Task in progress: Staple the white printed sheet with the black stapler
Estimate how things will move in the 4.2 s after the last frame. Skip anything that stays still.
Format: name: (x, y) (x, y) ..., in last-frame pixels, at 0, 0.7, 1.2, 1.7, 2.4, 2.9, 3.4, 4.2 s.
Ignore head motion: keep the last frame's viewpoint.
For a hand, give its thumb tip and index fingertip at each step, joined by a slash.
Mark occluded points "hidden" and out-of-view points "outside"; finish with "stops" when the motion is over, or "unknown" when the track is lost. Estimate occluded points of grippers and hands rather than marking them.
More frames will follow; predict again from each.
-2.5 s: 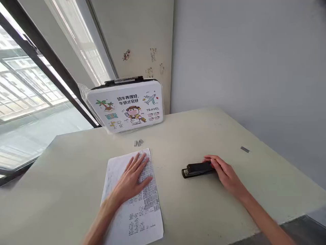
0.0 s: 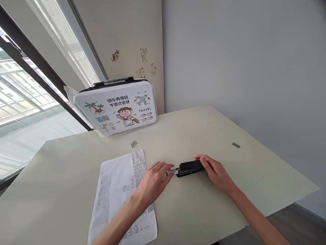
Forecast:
black stapler: (192, 167) (191, 168) (191, 168) (191, 168) (193, 169) (191, 172) (192, 182) (196, 188)
white printed sheet: (123, 197) (123, 197) (123, 197) (123, 197) (123, 197) (124, 199) (130, 210) (146, 188)
left hand: (172, 173)/(176, 168) (173, 173)/(175, 172) (173, 175)/(174, 173) (167, 178)/(170, 178) (186, 174)/(177, 174) (151, 191)/(153, 184) outside/(157, 217) (174, 224)/(177, 207)
right hand: (201, 159)/(195, 160) (202, 160)/(195, 159) (202, 160)/(195, 160) (204, 158)/(195, 159) (206, 158)/(196, 156) (193, 175)/(192, 165) (192, 187)/(191, 178) (194, 194)/(192, 184)

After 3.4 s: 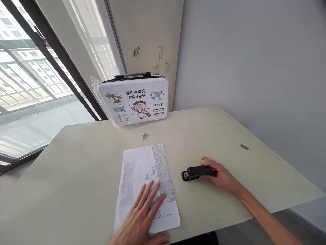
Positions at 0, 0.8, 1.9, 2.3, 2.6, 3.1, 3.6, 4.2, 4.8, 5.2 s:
black stapler: (199, 173) (203, 178) (193, 181) (192, 181) (192, 182) (191, 182) (213, 175) (193, 180) (222, 172) (234, 170)
white printed sheet: (146, 187) (159, 172) (163, 172) (163, 172) (163, 172) (163, 172) (163, 172) (163, 172) (161, 179) (179, 176)
left hand: (166, 236)/(168, 196) (181, 205)/(185, 192) (188, 209)/(193, 198) (188, 208)/(194, 197) (188, 207)/(193, 196) (189, 208)/(193, 197) (186, 205)/(192, 195) (182, 207)/(188, 197) (142, 204)/(148, 182) (160, 201)/(167, 180)
right hand: (200, 177)/(198, 169) (202, 182)/(199, 175) (183, 168)/(178, 160) (182, 167)/(180, 159) unknown

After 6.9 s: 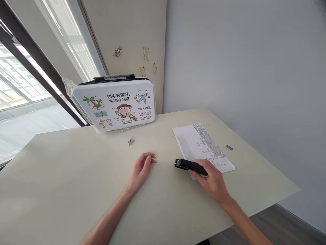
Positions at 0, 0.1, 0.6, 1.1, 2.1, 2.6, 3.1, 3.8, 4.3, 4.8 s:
black stapler: (191, 167) (175, 161) (154, 157) (154, 157) (154, 156) (148, 164) (150, 161) (154, 157) (155, 154) (143, 142)
silver staple strip: hidden hidden hidden hidden hidden hidden (135, 160) hidden hidden (125, 165)
left hand: (151, 156)/(155, 158) (143, 153)/(145, 161) (134, 153)/(126, 163) (128, 150)/(123, 163) (123, 148)/(132, 147) (132, 152)/(139, 149) (133, 151)/(139, 150) (142, 157)/(144, 149) (138, 158)/(139, 153) (124, 153)/(129, 152)
right hand: (193, 170)/(192, 164) (176, 164)/(175, 159) (155, 159)/(154, 154) (166, 148)/(162, 150) (159, 160)/(155, 155) (156, 168)/(147, 169) (161, 163)/(151, 165) (167, 160)/(155, 156) (163, 157)/(158, 153) (144, 145)/(147, 142)

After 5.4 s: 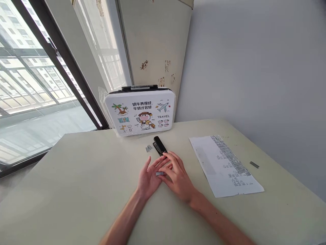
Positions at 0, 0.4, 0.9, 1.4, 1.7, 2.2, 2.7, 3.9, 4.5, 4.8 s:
white printed sheet: (224, 165) (224, 165) (224, 165) (224, 165) (224, 165) (224, 165) (224, 165) (216, 175) (174, 205) (166, 207)
silver staple strip: (160, 174) (228, 158) (247, 160) stops
left hand: (152, 156)/(165, 157) (153, 155)/(163, 158) (155, 156)/(162, 158) (154, 162)/(147, 170) (152, 160)/(145, 169) (152, 159)/(146, 167) (152, 158)/(147, 166) (152, 159)/(147, 167) (163, 184)/(164, 176) (154, 188)/(154, 175)
right hand: (162, 174)/(159, 172) (230, 162)/(228, 160) (244, 159)/(243, 156) (177, 170)/(175, 172) (177, 170)/(175, 173) (177, 170)/(174, 174) (177, 171)/(174, 174) (207, 167)/(204, 153) (174, 188)/(173, 170) (159, 156)/(161, 146)

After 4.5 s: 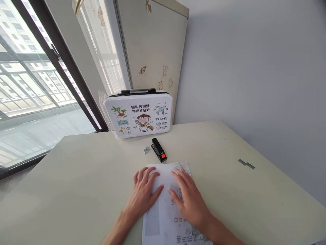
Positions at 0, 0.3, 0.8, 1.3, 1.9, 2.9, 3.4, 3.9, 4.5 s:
black stapler: (159, 150) (158, 150) (186, 159) (201, 181) (202, 181) stops
white printed sheet: (171, 206) (163, 208) (146, 200) stops
silver staple strip: (146, 151) (146, 151) (146, 151) (146, 151) (146, 151) (147, 149) (145, 151) (171, 171) (175, 178)
left hand: (161, 185)/(161, 177) (151, 190)/(152, 177) (134, 186)/(135, 172) (136, 181)/(138, 168) (187, 189)/(190, 180) (153, 153)/(150, 150) (147, 151)/(144, 154) (172, 172)/(171, 169) (178, 172)/(173, 184)
right hand: (172, 190)/(170, 172) (157, 158)/(159, 148) (190, 161)/(189, 157) (210, 181)/(204, 176) (216, 172)/(206, 172) (207, 183)/(204, 174) stops

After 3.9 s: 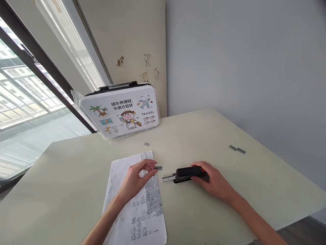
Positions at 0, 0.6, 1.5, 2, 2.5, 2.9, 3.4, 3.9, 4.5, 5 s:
black stapler: (191, 174) (191, 174) (191, 174) (191, 174) (191, 174) (191, 173) (189, 176) (190, 176) (192, 180) (190, 208)
white printed sheet: (133, 199) (133, 199) (133, 199) (133, 199) (133, 199) (133, 199) (133, 199) (133, 199) (135, 205) (135, 216)
silver staple strip: (158, 167) (162, 175) (169, 177) (170, 177) (170, 178) (169, 178) hidden hidden hidden hidden
left hand: (156, 169)/(156, 166) (161, 170)/(158, 182) (168, 178)/(165, 184) (170, 178)/(165, 190) (168, 178)/(164, 184) (166, 182)/(163, 177) (177, 185)/(174, 181) (182, 179)/(176, 180) (155, 192)/(157, 186) outside/(149, 233)
right hand: (193, 176)/(191, 168) (194, 176)/(192, 168) (193, 176)/(192, 168) (194, 176)/(192, 169) (194, 175)/(192, 168) (194, 176)/(192, 167) (201, 167)/(192, 162) (201, 171)/(191, 164) (195, 181)/(192, 174) (193, 211)/(190, 201)

